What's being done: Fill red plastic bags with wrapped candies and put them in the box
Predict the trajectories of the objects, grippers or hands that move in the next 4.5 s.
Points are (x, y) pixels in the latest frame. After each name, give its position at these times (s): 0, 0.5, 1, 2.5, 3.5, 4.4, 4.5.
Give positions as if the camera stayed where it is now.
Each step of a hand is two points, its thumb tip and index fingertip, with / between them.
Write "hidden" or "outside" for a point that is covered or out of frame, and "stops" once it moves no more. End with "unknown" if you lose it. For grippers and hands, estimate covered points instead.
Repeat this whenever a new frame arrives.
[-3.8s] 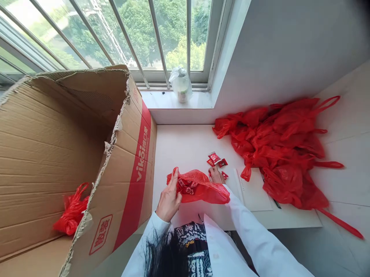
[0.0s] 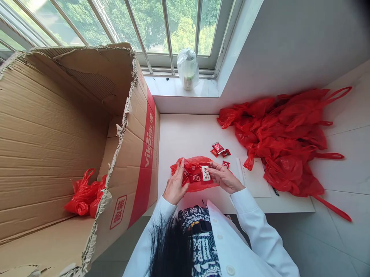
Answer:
red candy packet with white label: (206, 173) (224, 163) (218, 162) stops
left hand: (185, 183)/(183, 159) (184, 181)/(183, 159) (182, 180)/(182, 160) (171, 192)/(183, 176) (173, 182)/(166, 174) (175, 191)/(172, 195) (181, 186)/(178, 190)
right hand: (209, 169)/(206, 165) (225, 160)/(226, 160) (227, 155)/(224, 150) (225, 178)/(224, 165) (224, 184)/(214, 171) (230, 177)/(220, 166) (229, 177)/(218, 167)

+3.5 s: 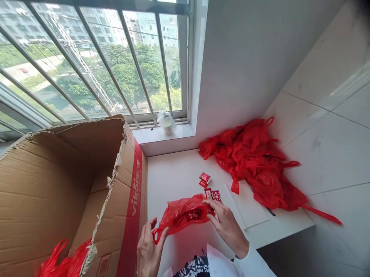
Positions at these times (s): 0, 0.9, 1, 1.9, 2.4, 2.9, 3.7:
red plastic bag with candies: (184, 213) (187, 214) (188, 212) (191, 213) (191, 212) (191, 220) (188, 225)
left hand: (165, 227)/(158, 220) (168, 237)/(166, 244) (173, 229)/(170, 235) (196, 207)/(201, 209) (193, 206)/(191, 206) (188, 212)/(191, 215) (174, 239)/(168, 247)
right hand: (212, 215)/(201, 204) (216, 207)/(205, 197) (214, 207)/(203, 198) (199, 201)/(194, 199) (199, 218)/(201, 219) (191, 214)/(182, 205) (206, 210)/(205, 212)

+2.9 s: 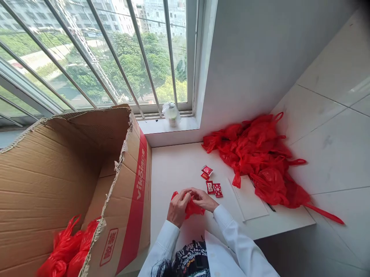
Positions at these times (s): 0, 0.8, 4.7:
left hand: (189, 198)/(192, 202) (174, 222)/(169, 228) unknown
right hand: (192, 201)/(183, 192) (206, 199)/(205, 201) (235, 169)/(240, 170)

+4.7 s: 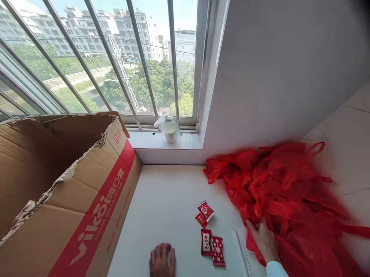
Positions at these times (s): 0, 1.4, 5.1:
red plastic bag with candies: (256, 227) (200, 247) hidden
right hand: (249, 220)/(257, 220) (201, 249)/(197, 234) unknown

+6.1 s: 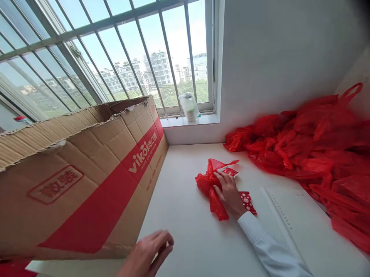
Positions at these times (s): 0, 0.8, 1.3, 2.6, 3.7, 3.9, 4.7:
red plastic bag with candies: (212, 187) (205, 179) (206, 182) (205, 178) (204, 184) (199, 182) (210, 183)
right hand: (216, 185)/(213, 175) (225, 178)/(223, 178) (210, 182)/(209, 179) (230, 179)/(230, 179) (209, 188)/(210, 195) (207, 196)/(204, 190) (219, 195)/(217, 176)

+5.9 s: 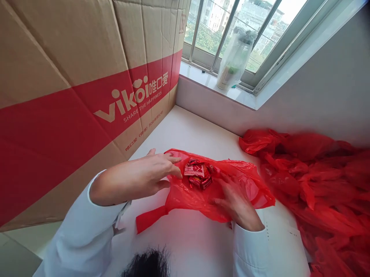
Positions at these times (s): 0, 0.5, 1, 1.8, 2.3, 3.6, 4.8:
red plastic bag with candies: (211, 187) (207, 178) (210, 180) (204, 181) (207, 182) (201, 184) (206, 185)
red and white patterned candy packet: (194, 170) (196, 172) (200, 170) (193, 159) hidden (189, 160) (191, 163)
red and gold wrapped candy: hidden hidden hidden (202, 171) (202, 171) (213, 171) (197, 180)
left hand: (170, 181)/(181, 186) (183, 176)/(184, 185) (189, 177)/(196, 166) (188, 158)/(186, 165) unknown
right hand: (215, 192)/(210, 175) (214, 185)/(207, 179) (225, 188)/(216, 189) (201, 184)/(201, 172) (212, 187)/(201, 184) (210, 176)/(211, 166) (203, 178)/(202, 166)

